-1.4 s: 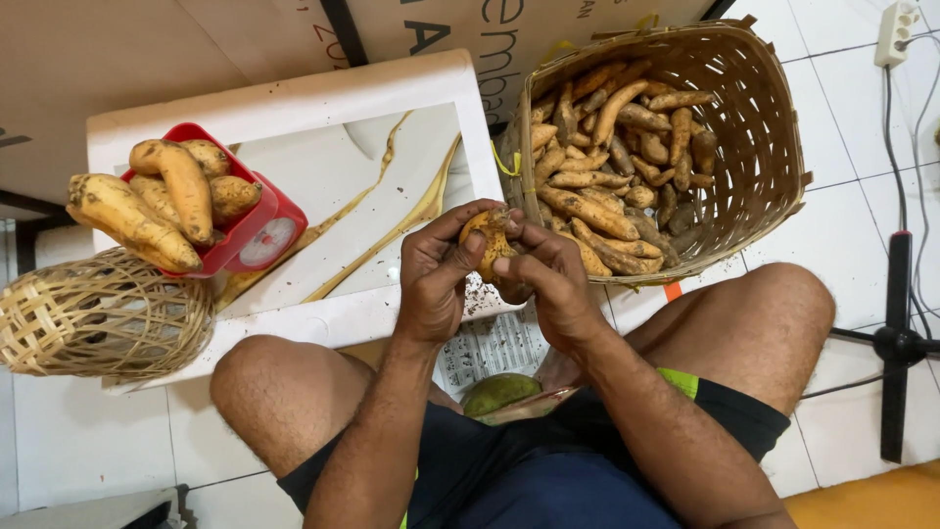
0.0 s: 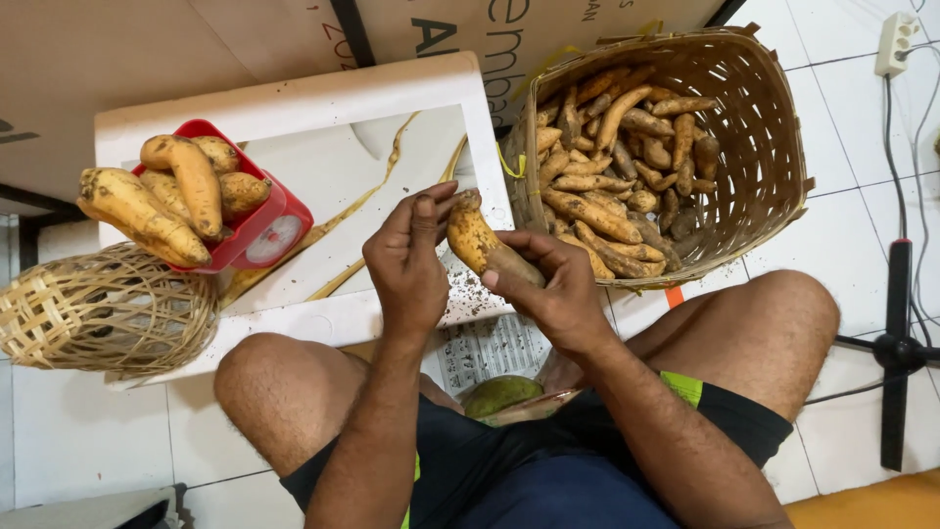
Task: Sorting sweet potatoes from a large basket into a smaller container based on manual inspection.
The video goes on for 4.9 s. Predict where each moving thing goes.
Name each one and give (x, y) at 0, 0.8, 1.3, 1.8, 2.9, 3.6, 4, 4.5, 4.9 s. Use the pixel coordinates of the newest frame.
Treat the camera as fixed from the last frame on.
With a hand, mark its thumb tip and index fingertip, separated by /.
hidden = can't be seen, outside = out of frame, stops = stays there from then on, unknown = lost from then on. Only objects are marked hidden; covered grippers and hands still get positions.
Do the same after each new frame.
partly soil-covered sweet potato: (486, 248) (509, 261) (511, 264) (509, 263) (507, 265) (504, 240) (499, 250) stops
left hand: (425, 203)/(449, 183) (497, 235)/(504, 202) (497, 237)/(504, 203) (497, 237)/(503, 203) (493, 237)/(499, 204) (502, 250)/(476, 174) (492, 254)/(476, 187) (493, 262)/(479, 188) (493, 262)/(479, 187)
right hand: (487, 281)/(492, 245) (514, 263)/(509, 241) (518, 260)/(512, 240) (517, 262)/(514, 244) (526, 242)/(516, 243) (532, 247)/(499, 237) (523, 265)/(496, 244) stops

